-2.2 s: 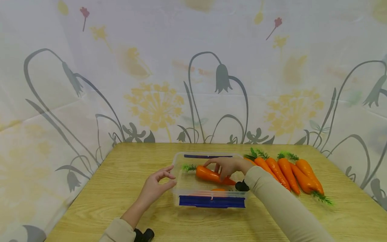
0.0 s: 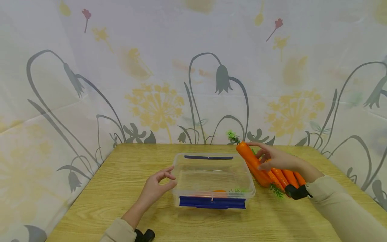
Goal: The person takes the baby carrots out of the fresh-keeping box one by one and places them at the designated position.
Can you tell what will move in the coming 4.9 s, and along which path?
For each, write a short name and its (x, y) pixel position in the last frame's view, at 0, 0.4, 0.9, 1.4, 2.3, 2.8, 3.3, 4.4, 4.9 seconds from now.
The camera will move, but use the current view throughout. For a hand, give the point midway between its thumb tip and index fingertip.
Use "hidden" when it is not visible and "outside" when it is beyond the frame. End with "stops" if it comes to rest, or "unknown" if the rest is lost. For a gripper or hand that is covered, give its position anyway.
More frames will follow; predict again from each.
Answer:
orange carrot with green leaves: (252, 160) (266, 165) (282, 166) (294, 167) (320, 175) (322, 179) stops
right hand: (253, 155) (266, 157) (282, 159) (298, 161) (323, 172) (324, 178) (325, 174) (289, 157) (265, 154)

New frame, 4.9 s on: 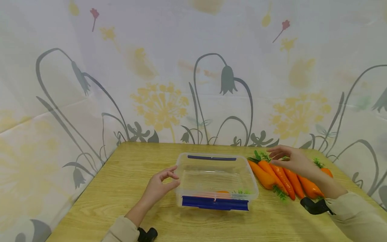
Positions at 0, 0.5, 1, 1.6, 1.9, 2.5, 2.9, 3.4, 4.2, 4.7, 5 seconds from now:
orange carrot with green leaves: (217, 194) (217, 194) (217, 194) (217, 194) (217, 194) (208, 187) (209, 175) (211, 172) (225, 158) (242, 148) (256, 147)
right hand: (269, 156) (253, 154) (232, 158) (214, 172) (214, 187) (211, 185) (213, 179) (216, 176) (226, 164) (243, 154) (257, 152)

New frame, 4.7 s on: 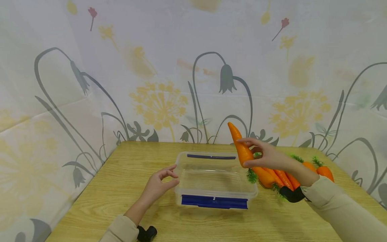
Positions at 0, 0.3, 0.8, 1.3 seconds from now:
orange carrot with green leaves: (241, 147) (255, 146) (277, 150) hidden
right hand: (242, 152) (256, 151) (278, 156) unknown

